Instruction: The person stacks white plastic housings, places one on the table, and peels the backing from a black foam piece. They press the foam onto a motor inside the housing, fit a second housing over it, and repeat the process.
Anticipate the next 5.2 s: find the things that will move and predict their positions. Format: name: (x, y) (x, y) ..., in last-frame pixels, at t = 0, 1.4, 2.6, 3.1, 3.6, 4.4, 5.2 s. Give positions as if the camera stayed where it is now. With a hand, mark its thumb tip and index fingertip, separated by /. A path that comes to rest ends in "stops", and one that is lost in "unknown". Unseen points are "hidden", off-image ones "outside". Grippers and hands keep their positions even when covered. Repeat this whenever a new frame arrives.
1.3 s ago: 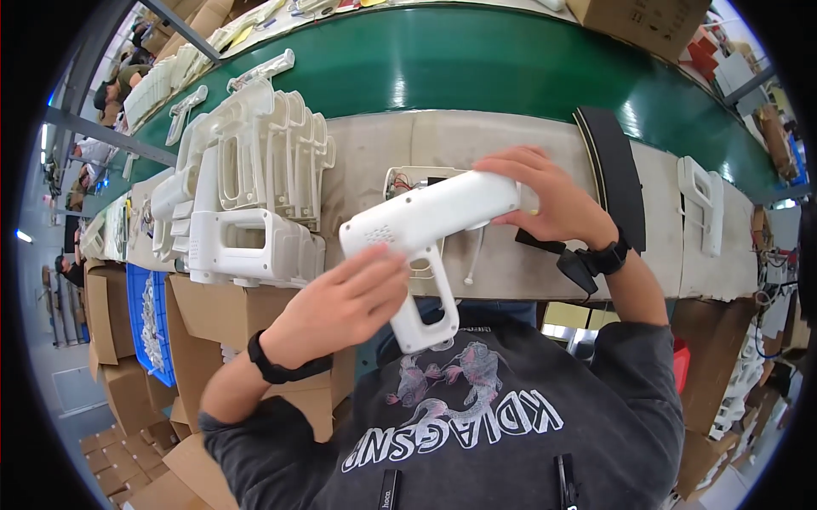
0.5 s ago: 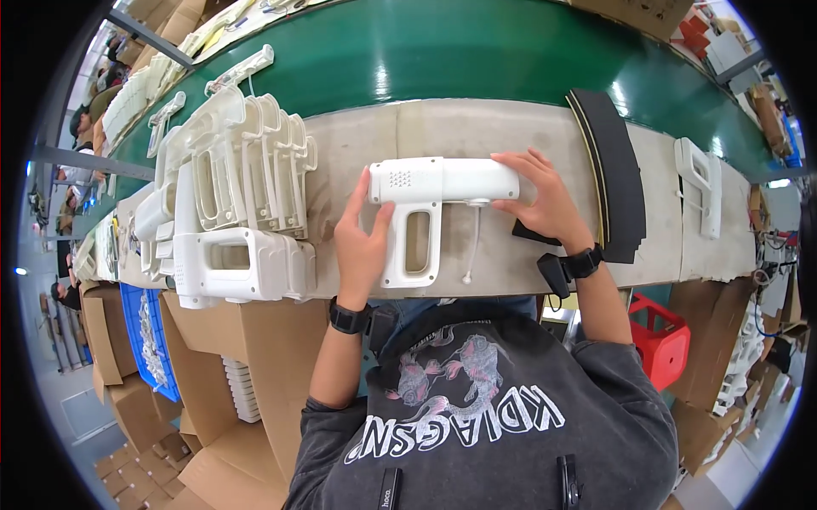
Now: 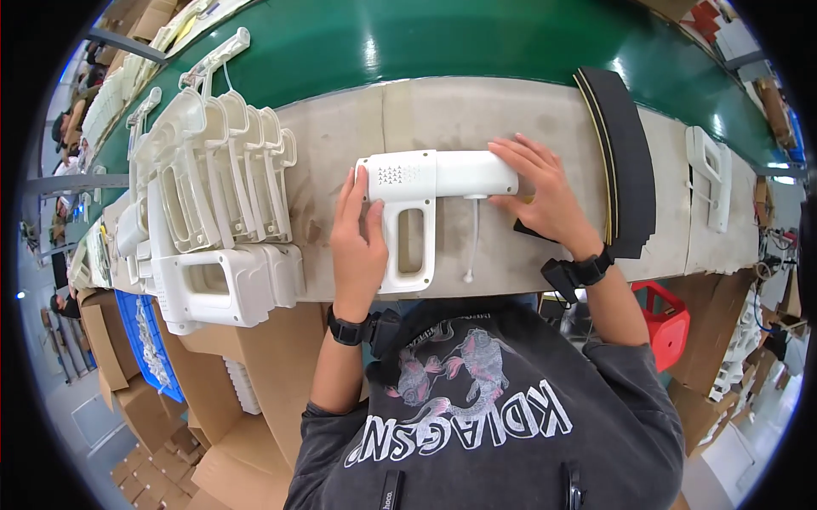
white plastic housing cover: (421, 182) (623, 178) (741, 187) stops
black foam sheet with yellow backing: (527, 228) (527, 228) (546, 189) (476, 92) (439, 84) (433, 95) (425, 89)
left hand: (378, 206)/(365, 169) (525, 163)/(516, 116) (531, 208)/(541, 164) (476, 114)/(468, 90) (429, 96)/(438, 82) (442, 97)/(445, 86) (442, 99)/(434, 84)
right hand: (500, 198)/(494, 147) (689, 225)/(687, 200) (763, 244)/(760, 245) (543, 142)/(537, 127) (505, 63)/(498, 57) (468, 81)/(465, 79) (449, 102)/(453, 87)

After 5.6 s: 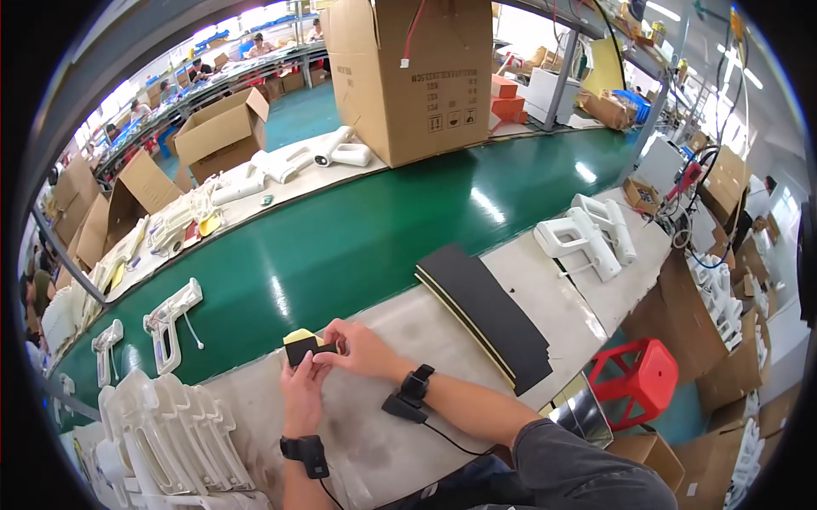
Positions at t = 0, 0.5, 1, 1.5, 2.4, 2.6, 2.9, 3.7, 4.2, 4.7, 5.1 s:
black foam sheet with yellow backing: (305, 346) (302, 347) (303, 346) (303, 346) (292, 347) (301, 354) (293, 330) (301, 340) (309, 344) (311, 339) (320, 334)
left hand: (308, 354)/(307, 341) (304, 355)/(305, 342) (302, 354)/(305, 341) (304, 354)/(306, 343) (302, 358)/(305, 345) (317, 368)/(318, 357) (339, 348)/(348, 343) (304, 344)/(311, 336) (315, 352)/(320, 339) (318, 347)/(320, 333) (323, 346)/(324, 332)
right hand: (318, 358)/(328, 341) (315, 356)/(324, 340) (315, 359)/(324, 341) (316, 355)/(325, 341) (307, 356)/(314, 339) (318, 361)/(323, 346) (312, 353)/(302, 346) (317, 346)/(324, 333) (326, 351)/(330, 337) (333, 343)/(329, 327) (338, 343)/(336, 326)

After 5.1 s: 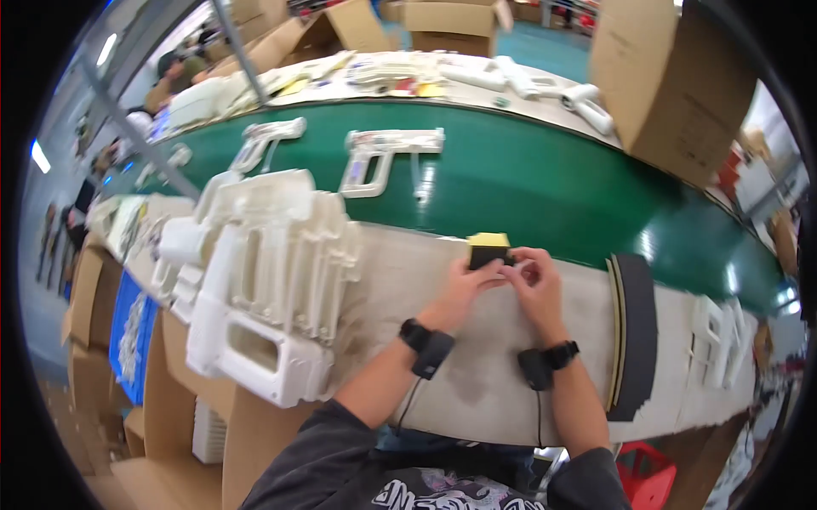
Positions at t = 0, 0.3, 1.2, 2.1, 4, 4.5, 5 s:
black foam sheet with yellow backing: (489, 251) (450, 243) (457, 237) (453, 238) (482, 248) (474, 253) (475, 251)
left hand: (488, 264)/(494, 252) (450, 254)/(458, 244) (449, 242)/(463, 239) (435, 234)/(457, 238) (479, 255)/(484, 247) (473, 257)/(481, 256) (487, 270)/(486, 258)
right hand: (498, 270)/(506, 254) (469, 264)/(480, 249) (477, 260)/(484, 250) (474, 259)/(479, 248) (507, 261)/(510, 238) (506, 260)/(507, 253) (499, 261)/(508, 248)

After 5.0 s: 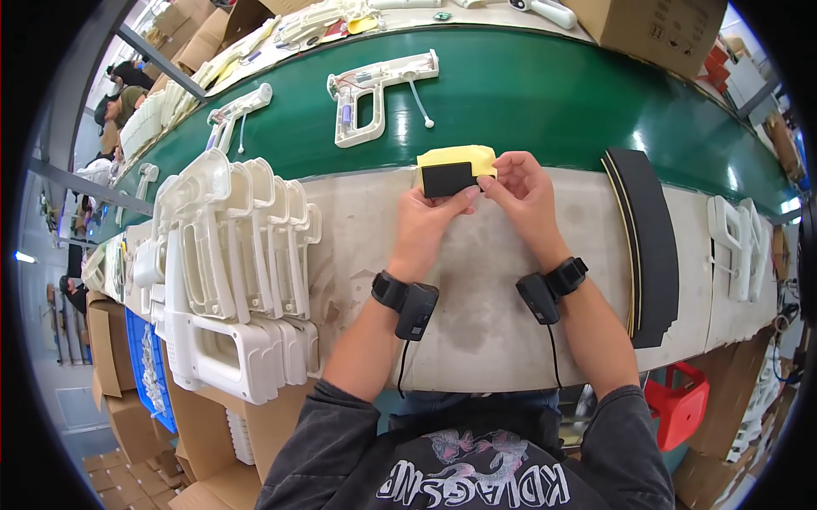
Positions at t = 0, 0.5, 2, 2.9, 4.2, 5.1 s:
black foam sheet with yellow backing: (454, 172) (463, 160) (410, 308) (399, 333) (445, 363) (397, 350)
white housing with motor and wires: (377, 83) (377, 83) (482, 277) (490, 264) stops
left hand: (472, 191)/(470, 177) (469, 180)/(459, 157) (404, 329)/(414, 316) (399, 351)/(404, 342) (447, 388)/(448, 371) (377, 355)/(392, 348)
right hand: (485, 179)/(494, 163) (510, 159)/(503, 156) (467, 380)/(470, 365) (490, 270)/(486, 251) (470, 378)/(452, 362) (470, 336)/(432, 323)

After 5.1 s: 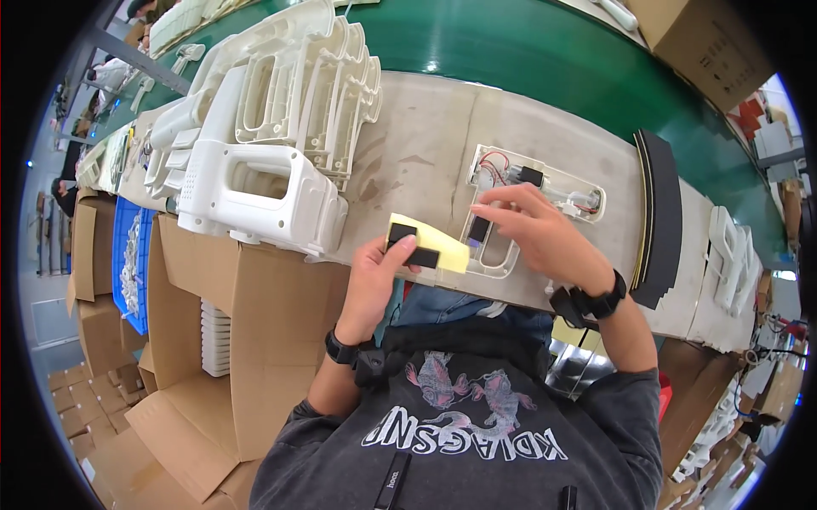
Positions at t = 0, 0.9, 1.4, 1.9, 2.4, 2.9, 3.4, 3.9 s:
black foam sheet with yellow backing: (425, 245) (610, 255) stops
white plastic housing cover: (274, 38) (270, 47) outside (542, 158) (523, 185) (531, 185) stops
left hand: (412, 239)/(426, 238) (311, 76)/(249, 51) outside (470, 197)/(488, 157) (471, 168)/(459, 126) (490, 183)/(499, 142) (489, 186)/(502, 148) (485, 188)/(497, 146)
right hand: (508, 237)/(480, 212) (619, 278)/(626, 231) (640, 272)/(668, 224) (599, 207)/(607, 152) (587, 225)/(592, 178) (588, 224)/(592, 177) (584, 228)/(587, 181) (582, 222)/(581, 182)

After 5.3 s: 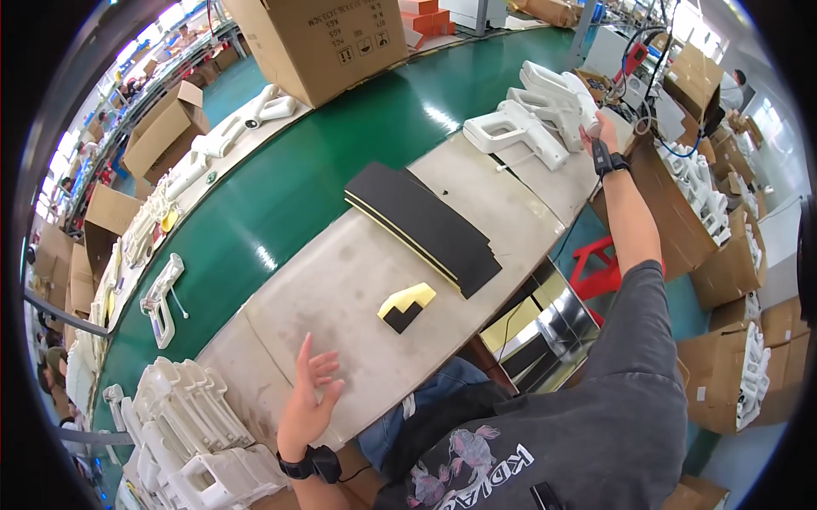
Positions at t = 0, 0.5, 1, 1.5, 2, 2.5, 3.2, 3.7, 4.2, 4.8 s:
left hand: (336, 383)/(310, 336) (334, 385)/(309, 340) (325, 348)/(313, 325) (282, 296)/(276, 287) (289, 307)/(288, 300) (284, 307)/(284, 302) (283, 308)/(285, 303) (282, 309)/(283, 303) (285, 310)/(286, 302) (293, 306)/(292, 299)
right hand: (594, 108)/(586, 114) (590, 117)/(597, 132) (458, 159)/(448, 156) (292, 265)/(291, 265) (304, 281)/(303, 280) (299, 284)/(298, 282) (299, 289)/(296, 287) (298, 289)/(296, 288) (300, 288)/(298, 287) (210, 299)/(208, 292)

